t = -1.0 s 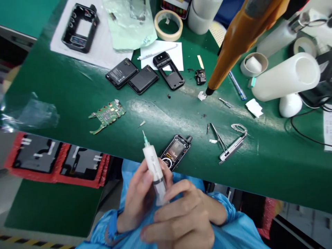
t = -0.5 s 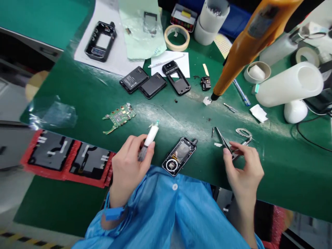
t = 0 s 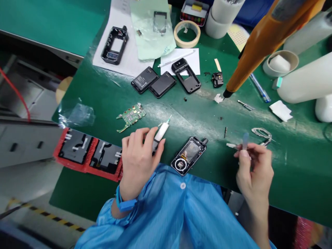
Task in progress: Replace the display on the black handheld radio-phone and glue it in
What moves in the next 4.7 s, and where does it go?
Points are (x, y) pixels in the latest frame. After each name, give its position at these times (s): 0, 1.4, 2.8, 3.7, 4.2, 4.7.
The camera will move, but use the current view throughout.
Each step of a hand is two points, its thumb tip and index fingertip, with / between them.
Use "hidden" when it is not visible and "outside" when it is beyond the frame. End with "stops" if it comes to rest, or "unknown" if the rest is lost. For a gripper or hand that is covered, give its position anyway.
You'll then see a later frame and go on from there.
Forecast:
white glue syringe: (159, 136) (153, 145) stops
open black radio-phone with white speaker ring: (189, 156) (201, 161) (205, 162) stops
metal tweezers: (245, 144) (207, 156) (214, 162) (238, 161) (226, 158) (230, 163)
silver utility knife with black tip: (262, 145) (262, 145) (262, 145) (262, 145) (262, 145) (249, 145)
left hand: (163, 140)/(160, 132) (204, 178)/(203, 161) (211, 182)/(207, 164) (211, 178)/(207, 164) stops
right hand: (241, 150)/(240, 146) (215, 165)/(208, 153) (217, 171)/(215, 162) (236, 168)/(236, 166) (227, 163)/(229, 162) (245, 146)/(251, 145)

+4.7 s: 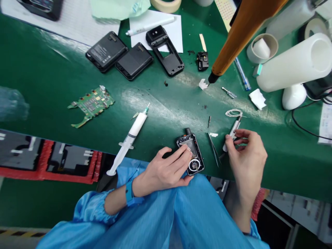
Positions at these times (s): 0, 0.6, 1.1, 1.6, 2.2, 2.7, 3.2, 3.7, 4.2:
open black radio-phone with white speaker ring: (190, 154) (193, 150) (195, 150) stops
silver utility knife with black tip: (232, 133) (242, 144) (260, 148) (210, 152) (214, 149) (219, 147) (210, 145) (209, 143) (205, 144)
small coil of white wire: (234, 113) (243, 122) (233, 124) stops
left hand: (194, 170)/(192, 155) (197, 166)/(194, 153) (199, 165)/(195, 152) stops
right hand: (228, 134)/(233, 132) (236, 145)/(238, 140) (239, 145)/(257, 139) (197, 145)/(203, 146) (204, 141)/(215, 141) (202, 140)/(205, 138) (195, 139)/(197, 137) (194, 137)/(196, 136) (191, 135)/(192, 137)

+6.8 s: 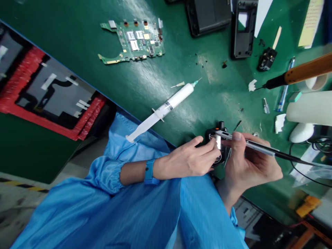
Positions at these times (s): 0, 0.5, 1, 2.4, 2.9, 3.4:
open black radio-phone with white speaker ring: (217, 146) (218, 146) (217, 146) (216, 138) stops
metal tweezers: (228, 156) (228, 156) (228, 156) (241, 149) (253, 154) (255, 157)
silver utility knife with black tip: (257, 146) (257, 145) (259, 148) (282, 161) stops
left hand: (215, 159)/(214, 148) (214, 159)/(214, 149) (214, 160)/(215, 149) (222, 176)/(233, 164) unknown
right hand: (234, 132)/(232, 135) (234, 131)/(233, 134) (240, 134)/(235, 137) (241, 158)/(239, 150) (256, 164)/(248, 159) (269, 168)/(260, 171)

